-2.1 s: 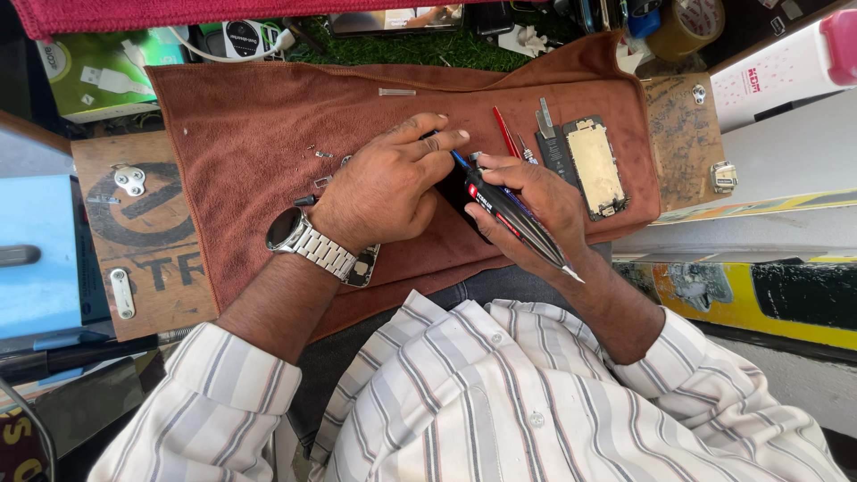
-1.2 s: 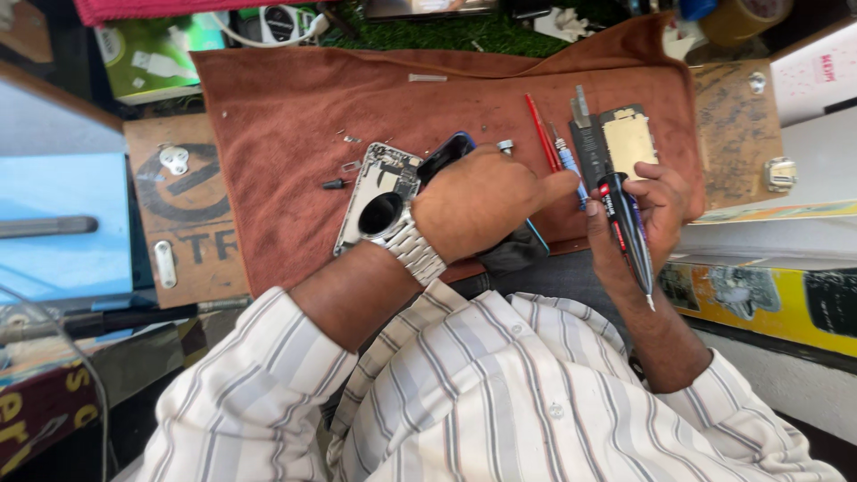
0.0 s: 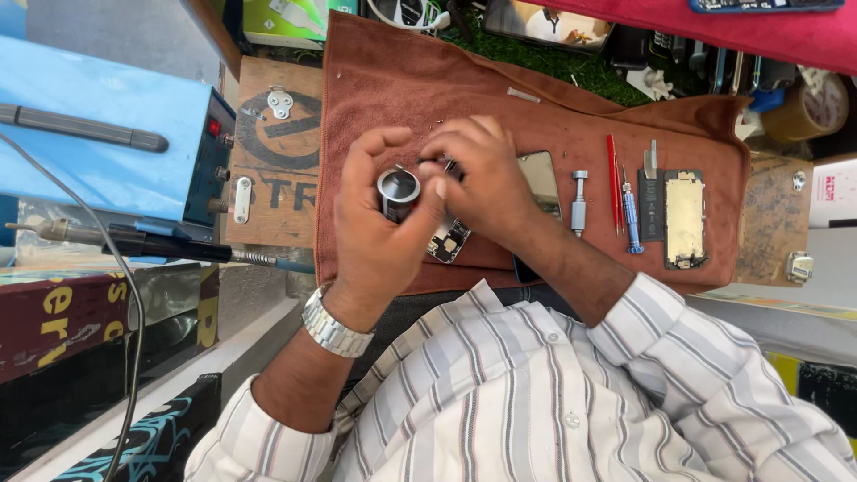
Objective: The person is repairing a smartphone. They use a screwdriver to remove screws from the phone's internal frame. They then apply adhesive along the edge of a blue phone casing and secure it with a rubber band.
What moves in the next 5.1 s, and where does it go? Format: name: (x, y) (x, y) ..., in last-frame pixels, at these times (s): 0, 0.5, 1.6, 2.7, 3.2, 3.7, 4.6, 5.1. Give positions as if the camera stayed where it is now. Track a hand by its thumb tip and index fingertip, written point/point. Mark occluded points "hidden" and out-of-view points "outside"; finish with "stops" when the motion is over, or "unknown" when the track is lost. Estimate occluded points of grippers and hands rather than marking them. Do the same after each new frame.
blue smartphone with black screen: (536, 208) (536, 208) (536, 208) (536, 208) (536, 208) (536, 208) (536, 208) (552, 220)
red and blue adhesive tube: (398, 191) (458, 233) (499, 261) (358, 165) (368, 172) (388, 172) stops
small black nozzle cap: (451, 167) (509, 198) hidden (431, 106) (439, 117) (447, 127) stops
yellow-green rubber band: hidden hidden hidden outside hidden hidden (626, 248) (584, 283)
left hand: (439, 184)/(404, 136) (478, 232)/(468, 171) (514, 273)/(515, 217) (450, 125)/(421, 104) (481, 138)/(460, 96) (527, 175)/(518, 146) (561, 242)/(552, 182) (557, 219)/(553, 157)
right hand: (430, 170)/(431, 155) (534, 192)/(522, 175) (541, 257)/(543, 253) unknown

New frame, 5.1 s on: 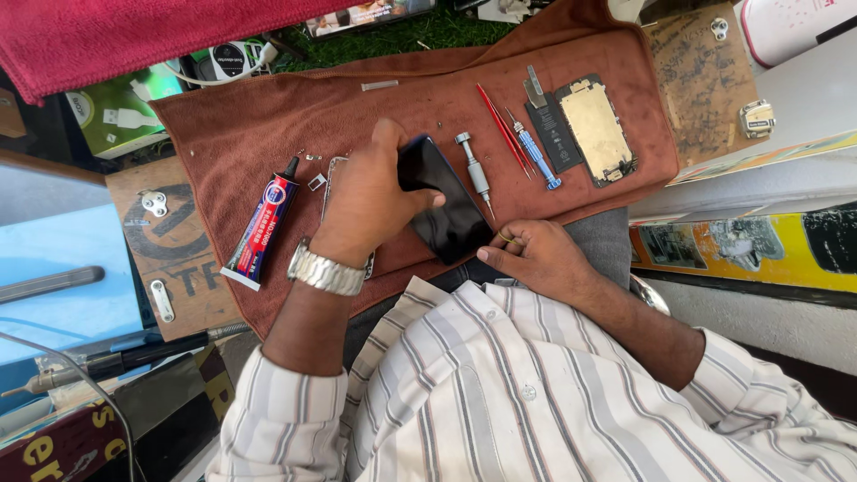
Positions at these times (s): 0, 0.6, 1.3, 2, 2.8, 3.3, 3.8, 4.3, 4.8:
blue smartphone with black screen: (442, 199) (508, 191) (516, 171) (494, 162) (518, 144) (494, 163) (497, 135) (559, 186) (540, 201)
yellow-green rubber band: (509, 241) (586, 155) (672, 134) (558, 130) (602, 87) (504, 151) (472, 79) (570, 126) (544, 135)
green rubber band: hidden hidden hidden hidden hidden hidden outside outside (682, 128)
left hand: (438, 200)/(403, 144) (481, 203)/(449, 145) (509, 178)/(507, 145) (478, 138)/(481, 108) (504, 149)/(504, 105) (485, 168)/(485, 148) (480, 131)/(484, 105) (532, 190)/(556, 153) (513, 204)/(554, 165)
right hand: (481, 258)/(495, 254) (554, 194)/(561, 171) (636, 137)/(658, 88) (675, 109)/(654, 163) (608, 82)/(649, 12) (512, 166)/(495, 146) outside (619, 106)/(572, 115) outside/(844, 106)

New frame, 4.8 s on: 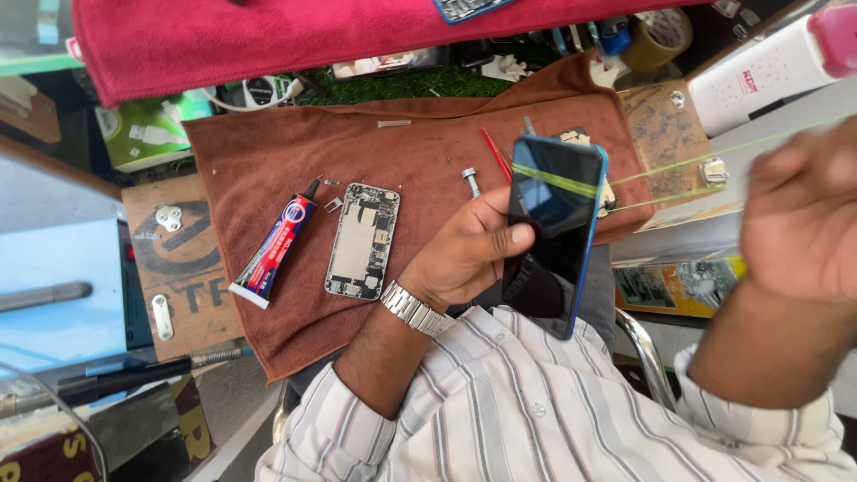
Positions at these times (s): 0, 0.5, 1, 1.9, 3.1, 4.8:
blue smartphone with black screen: (552, 236) (528, 179) (477, 162) (552, 252) (535, 201) hidden
yellow-green rubber band: (554, 179) (547, 158) (477, 120) hidden (555, 161) hidden
green rubber band: (676, 181) (645, 174) (502, 178) (548, 244) (537, 194) hidden
left hand: (530, 236)/(564, 206) (522, 202)/(530, 170) (478, 173)/(472, 158) (531, 257)/(535, 247) (527, 201)/(510, 166) (534, 204)/(512, 227)
right hand: (845, 168)/(801, 173) (571, 262)/(646, 108) (566, 216)/(583, 224) (544, 273)/(539, 206) (583, 211)/(580, 159) (818, 17)/(809, 22)

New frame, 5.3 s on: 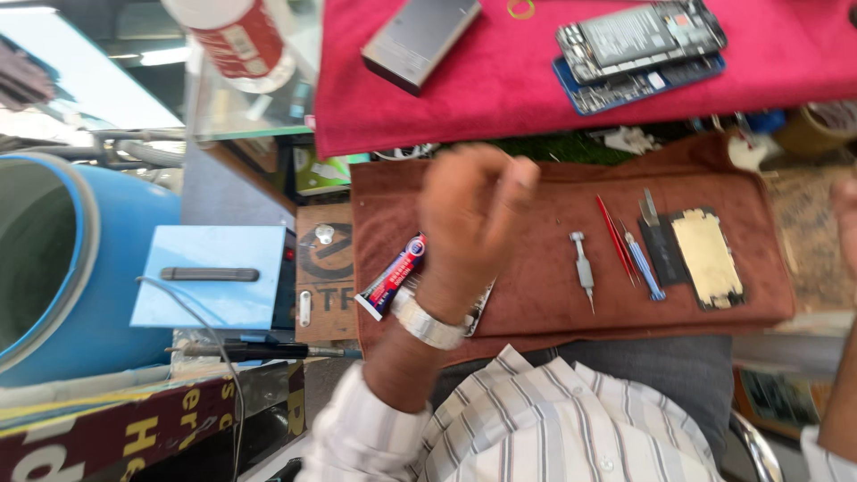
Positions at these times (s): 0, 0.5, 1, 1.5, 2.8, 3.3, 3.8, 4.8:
clear bottle with orange cap and red label: (241, 40) outside (540, 323) (581, 405) (609, 369) (594, 333) (589, 328) (583, 323)
left hand: (518, 165)/(503, 174) outside (442, 275)/(461, 218) (605, 409)/(634, 376) (646, 416)/(657, 365) (643, 391)/(604, 325) (644, 384)/(601, 325) (636, 379)/(592, 318)

